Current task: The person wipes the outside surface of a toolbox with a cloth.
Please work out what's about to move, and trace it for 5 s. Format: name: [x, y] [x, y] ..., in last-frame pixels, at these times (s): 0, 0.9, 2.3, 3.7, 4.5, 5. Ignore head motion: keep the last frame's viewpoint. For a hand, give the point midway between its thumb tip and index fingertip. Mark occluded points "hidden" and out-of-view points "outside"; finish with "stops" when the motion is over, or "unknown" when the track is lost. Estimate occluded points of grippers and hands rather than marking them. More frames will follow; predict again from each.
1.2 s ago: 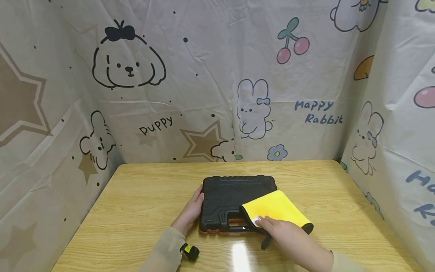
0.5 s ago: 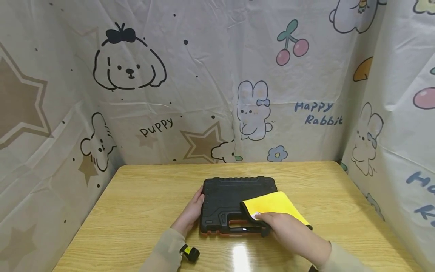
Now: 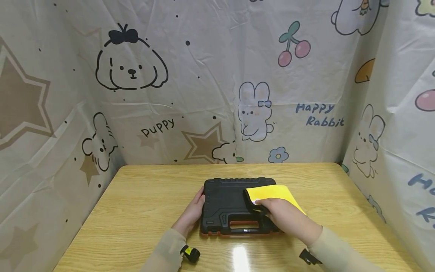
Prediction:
yellow cloth with black edging: [273, 197] [268, 178] [275, 189] [278, 204] [280, 212] [288, 212]
right hand: [255, 207] [256, 183] [260, 198] [262, 216] [264, 226] [279, 204]

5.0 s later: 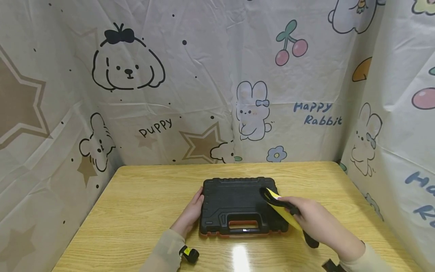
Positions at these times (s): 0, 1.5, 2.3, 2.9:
yellow cloth with black edging: [285, 212] [313, 192] [308, 200] hidden
right hand: [277, 203] [301, 177] [286, 204] unknown

